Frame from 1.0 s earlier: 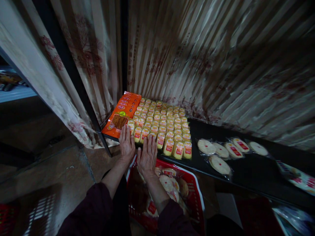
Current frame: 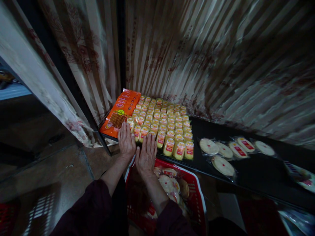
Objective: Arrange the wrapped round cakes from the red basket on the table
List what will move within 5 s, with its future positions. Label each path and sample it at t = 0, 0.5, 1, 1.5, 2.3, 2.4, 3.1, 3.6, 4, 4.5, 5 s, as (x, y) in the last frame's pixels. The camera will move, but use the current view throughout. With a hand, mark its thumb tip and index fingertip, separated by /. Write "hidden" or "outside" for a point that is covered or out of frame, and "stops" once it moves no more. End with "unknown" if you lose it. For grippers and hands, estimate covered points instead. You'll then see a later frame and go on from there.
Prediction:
left hand: (132, 135)/(129, 124) (134, 134)/(129, 123) (132, 134)/(127, 124) (132, 132)/(128, 123) (131, 131)/(127, 122) (131, 132)/(127, 122) (131, 134)/(128, 124) (134, 135)/(130, 124) (135, 138)/(133, 126) (152, 174)/(161, 165) (153, 201)/(160, 190)
right hand: (139, 148)/(146, 135) (139, 148)/(145, 135) (140, 148)/(146, 135) (139, 147)/(145, 135) (140, 147)/(145, 135) (139, 147)/(145, 135) (140, 147)/(145, 135) (141, 148)/(145, 136) (142, 149)/(144, 136) (145, 181)/(149, 164) (167, 206)/(165, 190)

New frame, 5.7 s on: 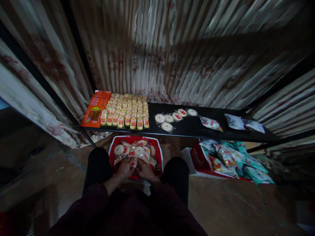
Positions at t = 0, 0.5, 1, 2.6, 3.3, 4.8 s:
wrapped round white cake with red label: (133, 163) (136, 164) (135, 166) (141, 166) (150, 164) (150, 168)
left hand: (132, 168)/(135, 158) (130, 163)/(133, 160) (130, 165)/(132, 160) (135, 170)/(138, 161) (144, 171)/(147, 162) (144, 172)/(148, 163)
right hand: (138, 169)/(135, 159) (139, 163)/(138, 157) unknown

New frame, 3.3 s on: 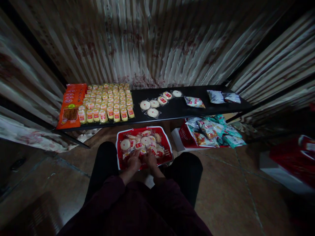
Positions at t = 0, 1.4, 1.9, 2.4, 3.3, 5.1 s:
left hand: (136, 159)/(139, 149) (136, 159)/(140, 150) (137, 155)/(139, 148) (136, 153)/(140, 147) (139, 148)/(142, 145) (141, 145)/(141, 144)

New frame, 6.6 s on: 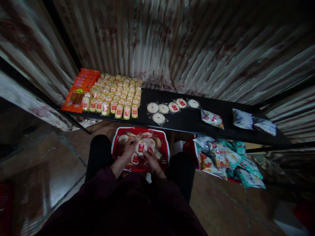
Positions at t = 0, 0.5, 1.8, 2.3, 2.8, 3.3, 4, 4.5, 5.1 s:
wrapped round white cake with red label: (141, 148) (146, 142) (149, 138) (150, 135) (151, 122) (154, 109) (154, 94) (153, 89) (149, 86)
left hand: (138, 142)/(137, 142) (140, 141)/(139, 140) (145, 141)/(146, 138) (144, 140)/(146, 133) (144, 126)/(147, 121) (146, 114)/(149, 108) (152, 99)/(151, 95) (153, 92)/(152, 90) (151, 91)/(151, 88)
right hand: (143, 150)/(142, 149) (149, 145)/(148, 141) (148, 143)/(146, 139) unknown

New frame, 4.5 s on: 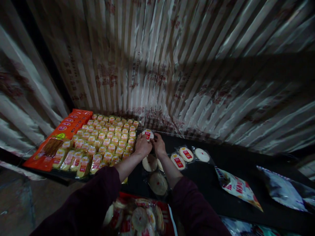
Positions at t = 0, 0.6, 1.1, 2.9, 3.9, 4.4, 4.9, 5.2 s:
wrapped round white cake with red label: (148, 136) (144, 130) (143, 129) stops
wrapped round white cake with red label: hidden hidden hidden hidden hidden hidden (118, 211) (127, 220)
left hand: (148, 142)/(147, 136) (146, 137)/(146, 133) (146, 136)/(146, 133) (147, 156)/(149, 151) outside/(138, 230) unknown
right hand: (152, 139)/(154, 134) (148, 134)/(148, 129) (147, 133)/(147, 129) (148, 147)/(144, 145) (133, 223)/(125, 218) (124, 221)/(121, 206) (122, 212)/(120, 209) (132, 233)/(134, 222)

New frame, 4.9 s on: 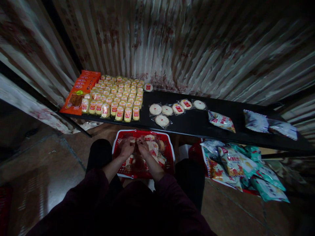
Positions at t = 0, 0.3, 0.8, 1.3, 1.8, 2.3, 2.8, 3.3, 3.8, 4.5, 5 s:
wrapped round white cake with red label: (135, 141) (142, 142) (141, 149) (144, 147) (143, 148) (142, 157) (143, 151) (141, 152) (145, 147) (152, 129) (155, 114)
left hand: (133, 144)/(134, 140) (138, 150)/(139, 145) (138, 152)/(139, 148) (144, 162)/(145, 151) (138, 155)/(137, 148) (135, 155)/(138, 148) (134, 151)/(133, 148) (137, 151)/(136, 149) (140, 144)/(139, 141) (145, 126)/(145, 120) (148, 113)/(148, 107)
right hand: (138, 141)/(136, 140) (146, 147)/(147, 144) (146, 152)/(146, 148) (147, 150)/(146, 145) (148, 152)/(148, 150) (147, 151)/(146, 150) (149, 150)/(149, 151) (146, 153)/(146, 151) (151, 149)/(150, 147) (157, 132)/(156, 131) (160, 116)/(159, 116)

